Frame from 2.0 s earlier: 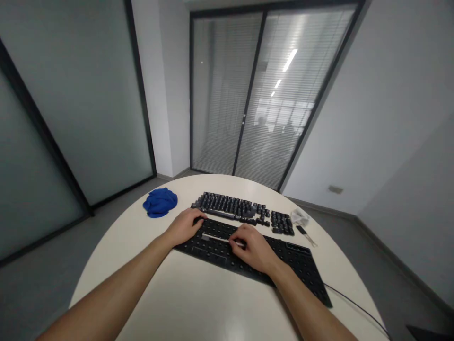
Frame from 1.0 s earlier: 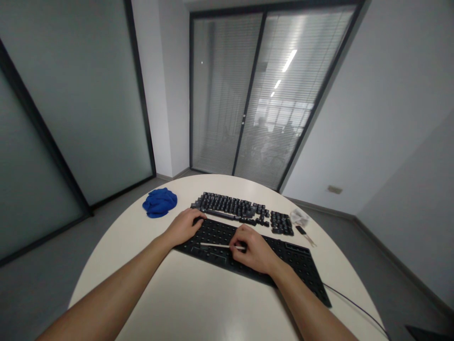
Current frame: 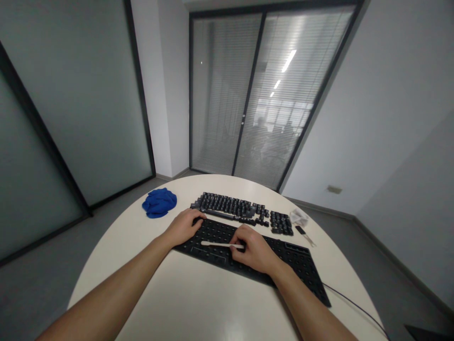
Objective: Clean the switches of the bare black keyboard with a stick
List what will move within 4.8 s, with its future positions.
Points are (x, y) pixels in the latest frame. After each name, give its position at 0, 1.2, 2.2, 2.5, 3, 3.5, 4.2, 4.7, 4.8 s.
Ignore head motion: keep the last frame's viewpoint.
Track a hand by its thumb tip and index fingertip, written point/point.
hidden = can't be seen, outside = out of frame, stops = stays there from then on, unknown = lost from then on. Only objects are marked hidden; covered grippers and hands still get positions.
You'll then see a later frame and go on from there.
white cleaning stick: (223, 244) (227, 233) (231, 228) (231, 228) (232, 228) stops
right hand: (236, 248)/(233, 248) (237, 238)/(236, 239) (239, 233)/(235, 231) (239, 232)/(235, 230) (240, 233)/(236, 232) (240, 234)/(237, 232) stops

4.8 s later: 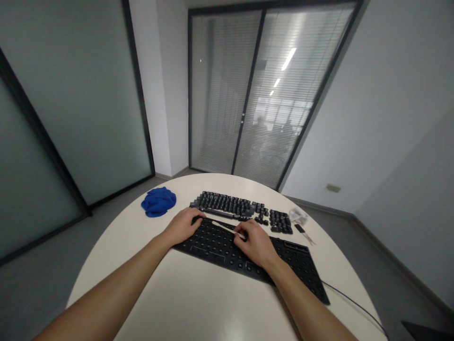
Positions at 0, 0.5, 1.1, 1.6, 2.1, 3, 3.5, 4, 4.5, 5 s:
white cleaning stick: (228, 229) (228, 230) (226, 232) (226, 233) (226, 232) (224, 238) (223, 242) (220, 249) (220, 247) (221, 238)
right hand: (238, 235)/(235, 234) (238, 236)/(235, 235) (237, 238)/(233, 237) (237, 238)/(233, 237) (237, 238)/(233, 237) (236, 242)/(232, 241) (236, 246)/(230, 244) (235, 252)/(227, 250) (233, 252)/(226, 251) (231, 241)/(225, 240)

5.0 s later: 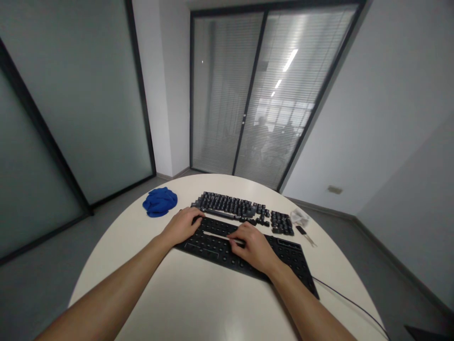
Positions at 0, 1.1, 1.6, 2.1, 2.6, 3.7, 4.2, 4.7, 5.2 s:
white cleaning stick: (223, 238) (230, 226) (230, 226) (229, 227) (228, 230) (226, 235) (225, 238) (224, 240) (226, 245)
right hand: (232, 241)/(226, 240) (237, 230)/(233, 229) (238, 231)/(234, 231) (239, 233)/(236, 233) (239, 235)/(234, 235) (236, 239)/(233, 240) (237, 243)/(233, 243) (237, 245)/(233, 244) (239, 249)/(236, 248)

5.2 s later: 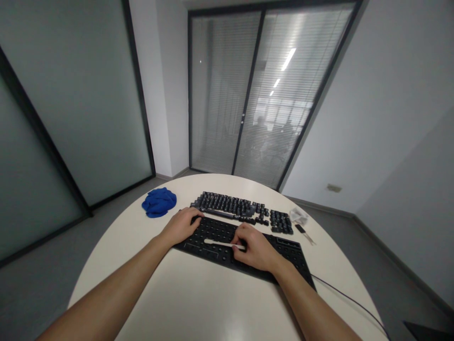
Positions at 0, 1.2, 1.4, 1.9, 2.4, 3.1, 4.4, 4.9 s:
white cleaning stick: (225, 244) (227, 241) (228, 240) (228, 236) (230, 233) (231, 229) stops
right hand: (237, 249)/(235, 247) (241, 246)/(239, 245) (240, 245)/(238, 244) (240, 242)/(239, 242) (241, 239)/(240, 239) (242, 235)/(241, 236) stops

